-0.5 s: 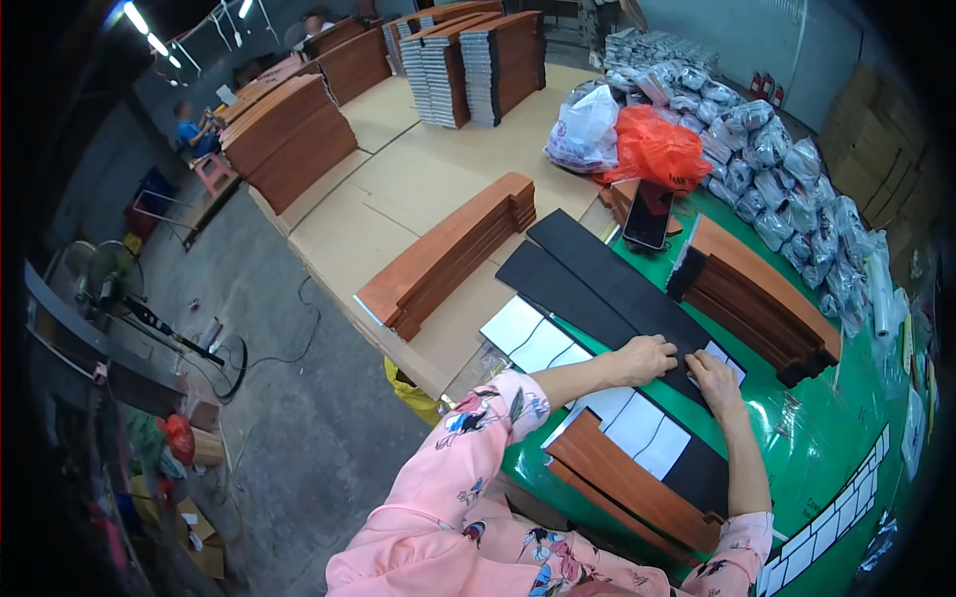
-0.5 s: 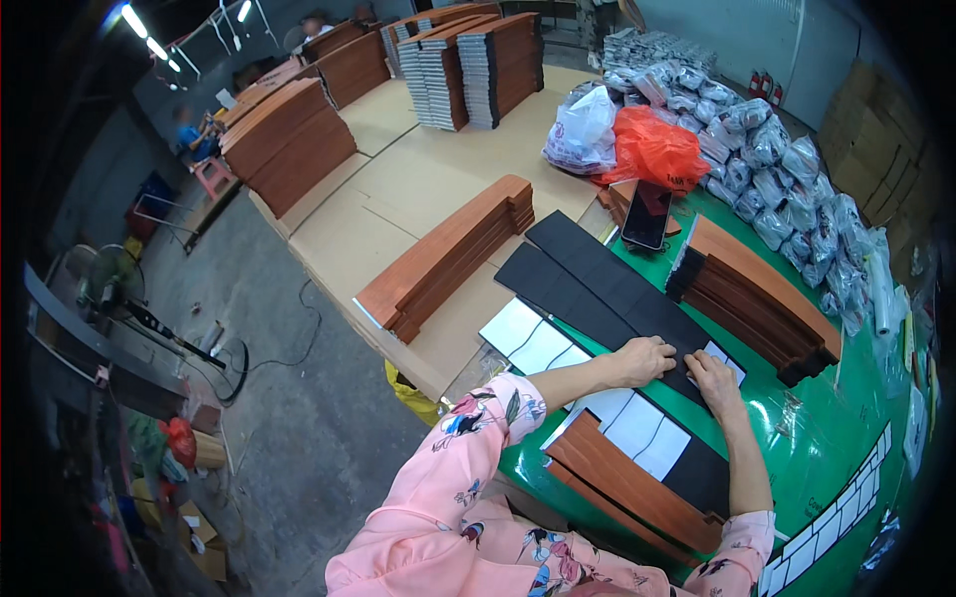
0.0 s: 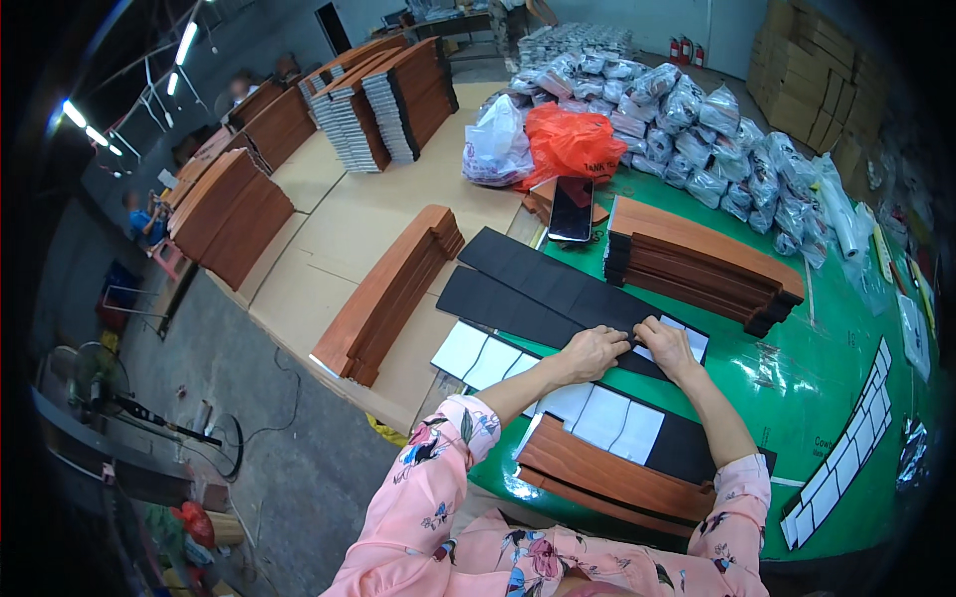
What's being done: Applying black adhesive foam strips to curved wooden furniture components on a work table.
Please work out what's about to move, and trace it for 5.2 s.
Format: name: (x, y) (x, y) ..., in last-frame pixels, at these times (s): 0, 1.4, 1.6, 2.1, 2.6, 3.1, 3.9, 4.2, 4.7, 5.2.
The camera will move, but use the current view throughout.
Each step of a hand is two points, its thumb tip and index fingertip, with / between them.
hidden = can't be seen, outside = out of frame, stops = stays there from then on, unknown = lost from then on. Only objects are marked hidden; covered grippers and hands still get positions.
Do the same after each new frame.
small black foam strip: hidden (623, 336) (632, 341) (609, 357) (539, 408) (511, 443) (444, 458) (440, 448) (503, 473) (539, 512)
left hand: (613, 366)/(626, 348) (606, 362)/(620, 343) (604, 356)/(619, 340) (587, 353)/(596, 340) (526, 434)/(523, 404) (497, 453)/(489, 432) (435, 464)/(422, 445) (436, 457)/(422, 436) (496, 478)/(487, 463) (524, 517)/(527, 504)
right hand: (642, 343)/(638, 336) (631, 345)/(632, 343) (647, 346)/(650, 337) (628, 367)/(633, 349) (564, 414)/(569, 404) (537, 452)/(540, 445) (565, 125)/(603, 100) (482, 290)/(478, 260) (515, 489)/(510, 469) (555, 523)/(551, 507)

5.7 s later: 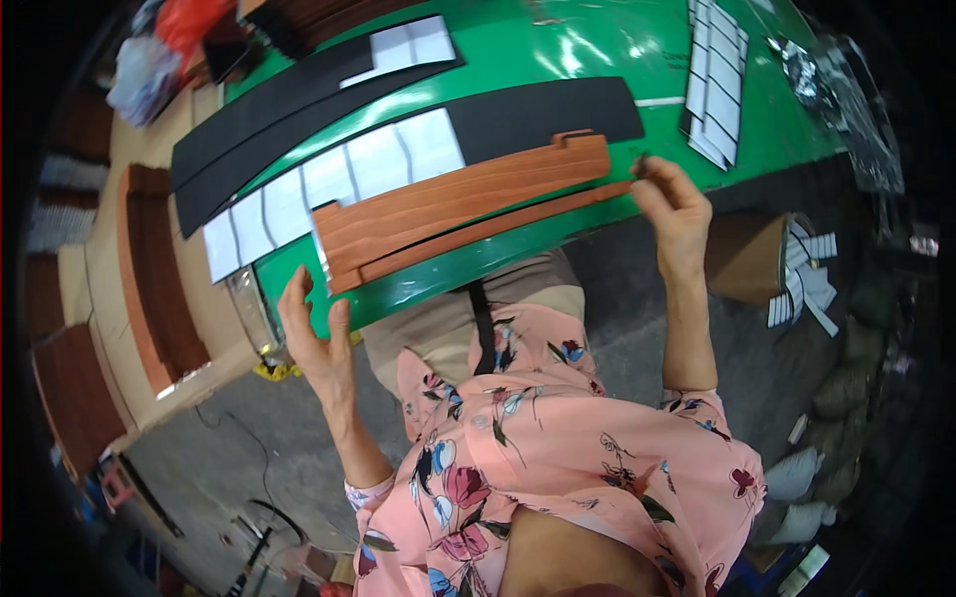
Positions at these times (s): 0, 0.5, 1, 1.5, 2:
small black foam strip: (641, 167) (629, 184) (601, 190) (578, 196) (576, 198)
narrow curved wooden piece: (485, 230) (472, 235) (459, 239) stops
left hand: (346, 303)/(310, 273) (326, 302)/(303, 280) (561, 218)/(554, 189) (565, 216)/(558, 197) (565, 214)/(558, 198)
right hand: (630, 191)/(632, 167) (627, 195)/(623, 177) (608, 204)/(607, 181) (595, 208)/(589, 187) (594, 206)/(587, 187)

